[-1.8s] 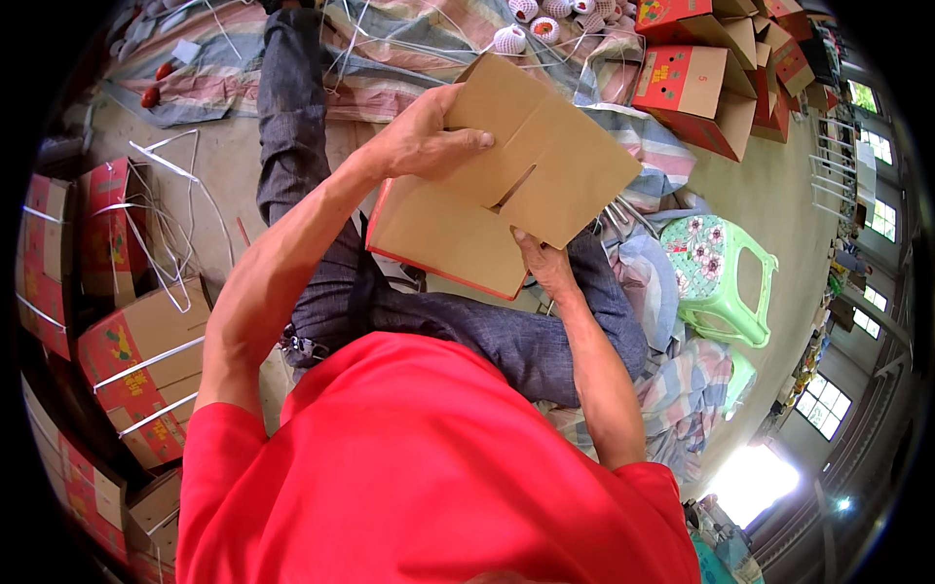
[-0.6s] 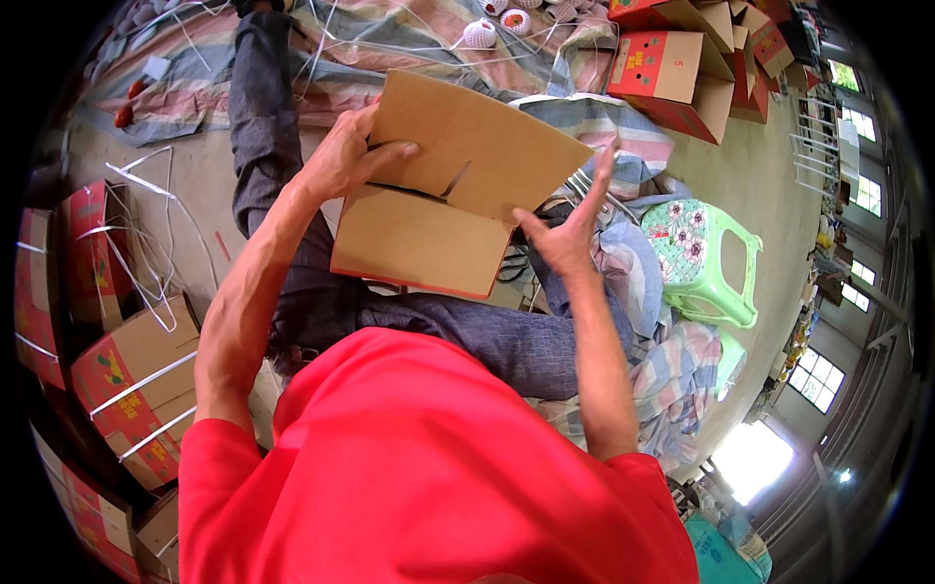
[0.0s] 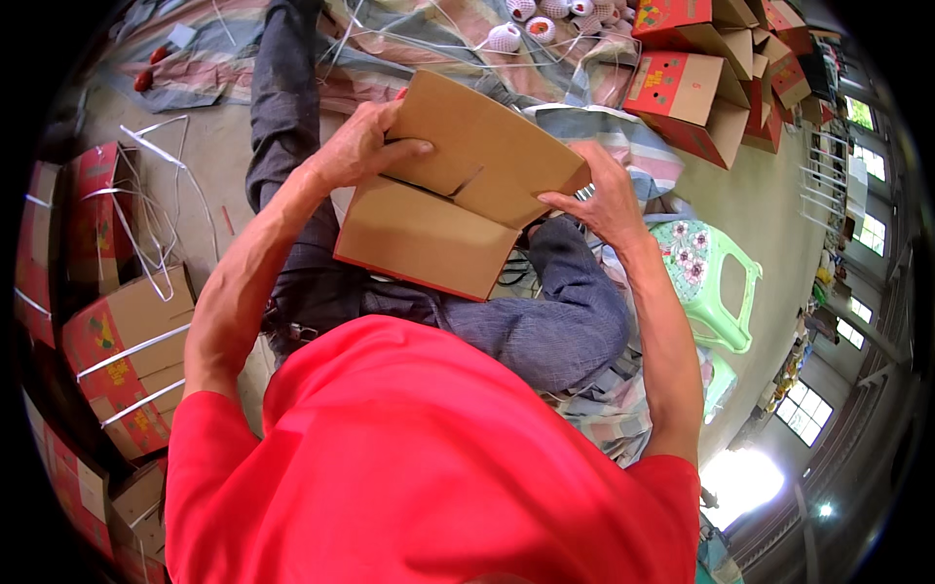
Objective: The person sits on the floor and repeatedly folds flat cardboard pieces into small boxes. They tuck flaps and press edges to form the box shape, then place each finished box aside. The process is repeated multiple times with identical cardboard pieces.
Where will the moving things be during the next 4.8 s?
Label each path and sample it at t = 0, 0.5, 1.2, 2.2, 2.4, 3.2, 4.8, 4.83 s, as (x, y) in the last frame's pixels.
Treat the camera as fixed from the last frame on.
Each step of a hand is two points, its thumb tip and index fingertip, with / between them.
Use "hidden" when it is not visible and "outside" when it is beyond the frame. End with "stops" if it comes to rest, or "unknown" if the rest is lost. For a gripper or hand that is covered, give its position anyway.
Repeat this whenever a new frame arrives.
red and brown cardboard fruit box: (456, 187) (448, 199) (450, 235) (447, 219) (442, 215) (442, 230) (481, 200) (486, 202)
left hand: (426, 149)/(431, 120) (448, 113)/(478, 54) (436, 173)/(457, 153) (450, 151)/(455, 129) (451, 145)/(462, 123) (466, 172)/(476, 152) (416, 153)/(405, 163) (424, 153)/(412, 163)
right hand: (544, 193)/(566, 151) (540, 202)/(558, 156) (535, 235)/(558, 191) (518, 231)/(531, 229) (512, 229)/(521, 221) (512, 213)/(508, 153) (570, 196)/(581, 180) (580, 200)/(586, 186)

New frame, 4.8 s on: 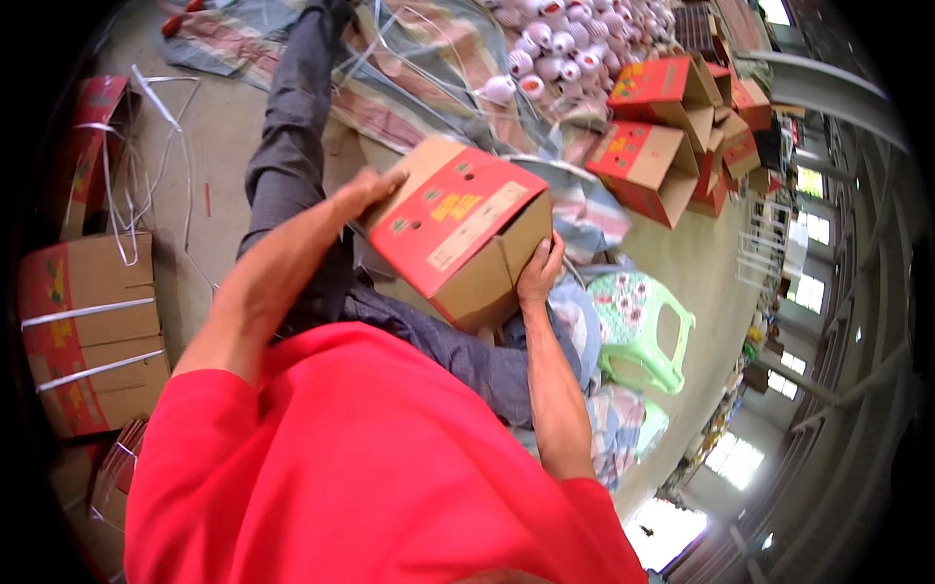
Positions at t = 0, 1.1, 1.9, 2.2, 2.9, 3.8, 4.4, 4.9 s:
red and brown cardboard fruit box: (457, 231) (456, 214) (454, 225) (460, 214) (416, 161) (817, 150) hidden hidden
left hand: (407, 176)/(391, 185) (440, 246)/(450, 222) (418, 223)/(428, 201) (431, 226)/(445, 205) (359, 238)/(374, 233) (562, 199)/(604, 164) (223, 270)/(215, 262) (209, 310)/(204, 298)
right hand: (546, 237)/(550, 226) (518, 219)/(535, 210) (515, 227)/(529, 216) (519, 225)/(526, 214) (636, 199)/(638, 188) (627, 202)/(635, 193) (458, 157)/(459, 142) (581, 161)/(589, 148)

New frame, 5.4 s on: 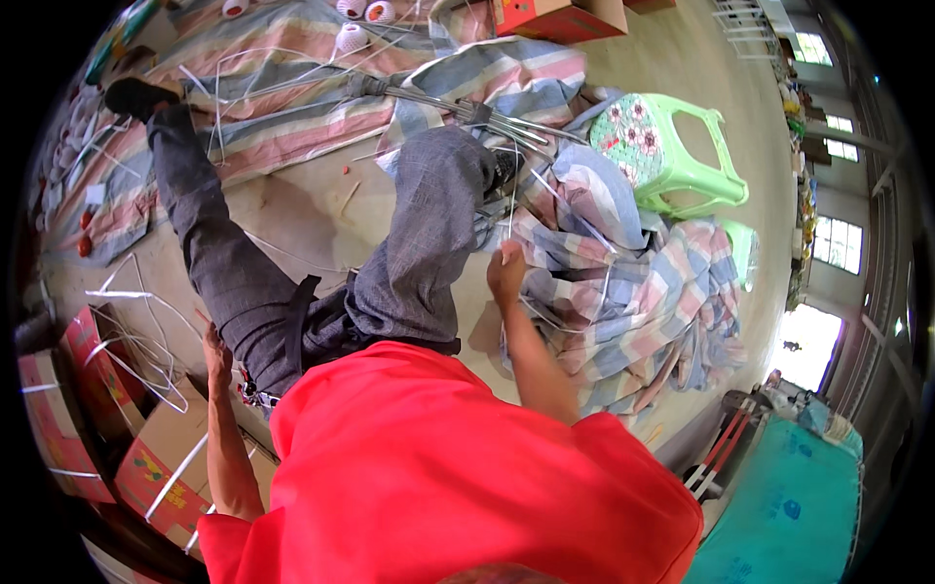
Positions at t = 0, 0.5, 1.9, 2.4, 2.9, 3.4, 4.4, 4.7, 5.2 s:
dark metal scissors: hidden hidden (163, 249) (262, 416) (272, 476) (261, 472) (241, 443) (241, 447) (231, 442)
left hand: (224, 326)/(230, 317) (263, 382)/(255, 370) (196, 275)/(168, 251) (256, 409)/(249, 418) (285, 475)/(286, 481) (271, 475)/(271, 481) (251, 446)/(248, 451) (251, 451)/(250, 455) (245, 448)/(242, 452)
right hand: (500, 248)/(501, 246) (475, 243)/(479, 246) (186, 257)/(190, 224) (228, 248)/(222, 239) (274, 217)/(271, 211) (289, 209)/(285, 201) (301, 216)/(299, 208) stops

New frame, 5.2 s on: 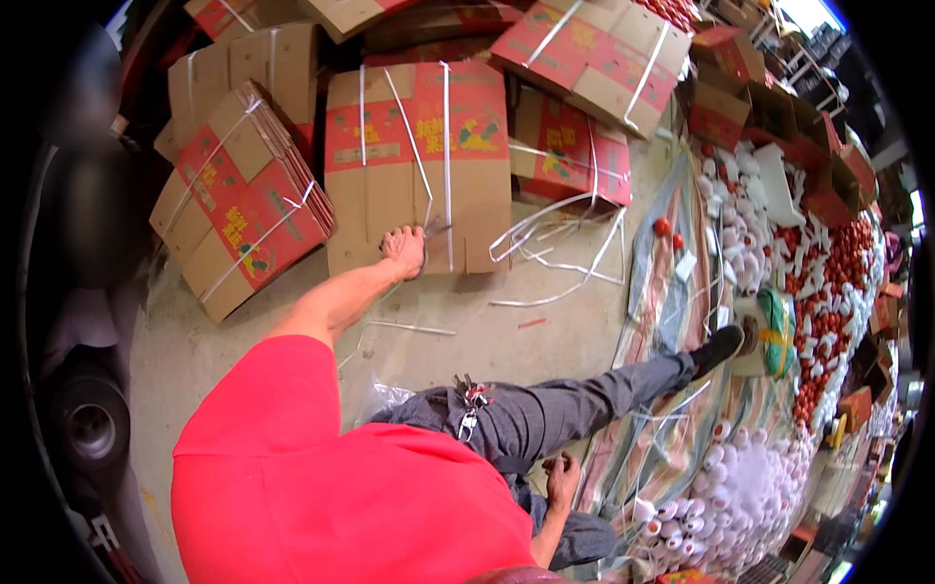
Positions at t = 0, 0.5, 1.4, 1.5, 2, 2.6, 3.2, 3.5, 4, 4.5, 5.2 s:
dark metal scissors: (427, 237) (430, 228) (479, 222) (493, 237) (417, 241) (412, 221) (411, 221) (437, 210) (475, 240) (458, 346) (429, 322)
left hand: (412, 246)/(410, 236) (417, 237)/(415, 226) (462, 227)/(465, 222) (477, 238)/(480, 233) (405, 251)/(403, 243) (397, 226)/(398, 219) (398, 227)/(397, 220) (422, 215)/(424, 209) (472, 237)/(475, 233) (441, 351)/(448, 343) (428, 334)/(438, 314)

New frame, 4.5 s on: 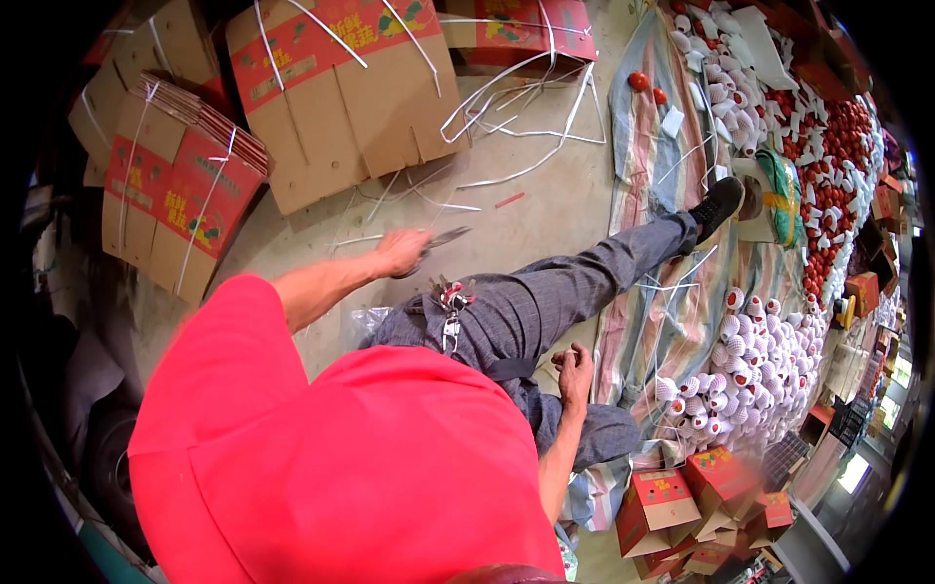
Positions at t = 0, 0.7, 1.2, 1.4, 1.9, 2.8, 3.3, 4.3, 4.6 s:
red and brown cardboard fruit box: (342, 91) (342, 91) (342, 91) (342, 91) (342, 91) (349, 96) (403, 88) (752, 443) (697, 518)
dark metal scissors: (435, 242) (397, 226) (620, 443) (529, 494) hidden hidden hidden hidden hidden
left hand: (418, 253)/(424, 242) (399, 238)/(404, 215) (573, 386)/(620, 394) (549, 275)/(567, 270) (396, 170)/(391, 167) (335, 179)/(345, 184) (461, 154)/(478, 157) (689, 439)/(701, 443) (668, 528)/(672, 537)
right hand: (569, 349)/(569, 344) (568, 343)/(575, 335) (616, 459)/(620, 447) (537, 511)/(539, 502) (518, 474)/(517, 475) (607, 452)/(606, 447) (642, 445)/(644, 440) (722, 539)/(735, 511) (736, 578)/(751, 538)

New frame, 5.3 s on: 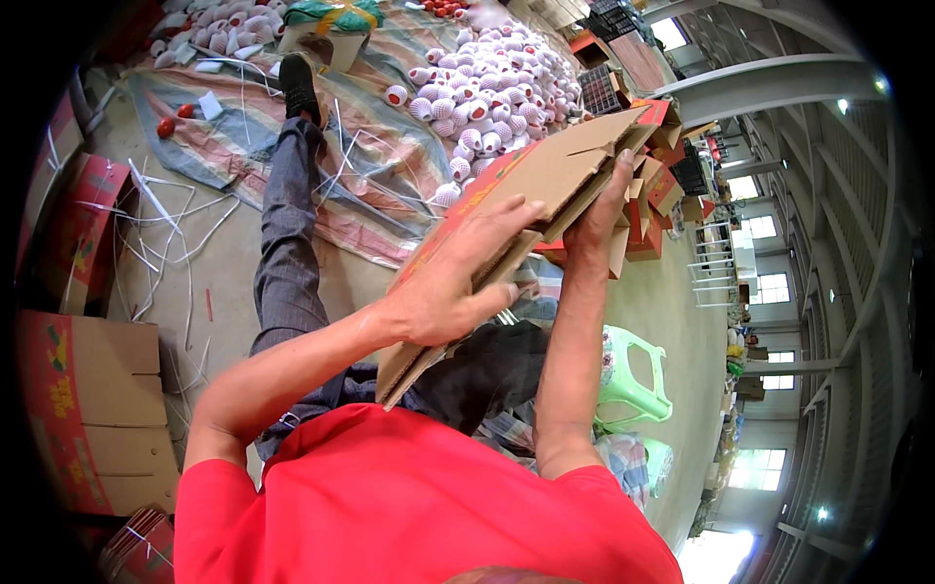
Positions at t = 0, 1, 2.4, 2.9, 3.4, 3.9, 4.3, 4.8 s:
red and brown cardboard fruit box: (511, 234) (476, 301) (447, 244) (559, 239) (552, 256) (459, 268) (502, 248) (502, 270)
left hand: (516, 292)/(540, 209) (433, 177)/(419, 176) (411, 156)/(405, 132) (539, 239)/(537, 220) (527, 212)/(505, 202) (453, 259)/(446, 237) (470, 273)/(470, 253) (433, 300)/(455, 281)
right hand: (629, 152)/(597, 126) (619, 214)/(607, 177) (446, 251)/(439, 236) (481, 266)/(484, 232) (484, 258)/(506, 238) (496, 303)/(525, 270) (492, 313)/(487, 272) (456, 279)/(460, 272)

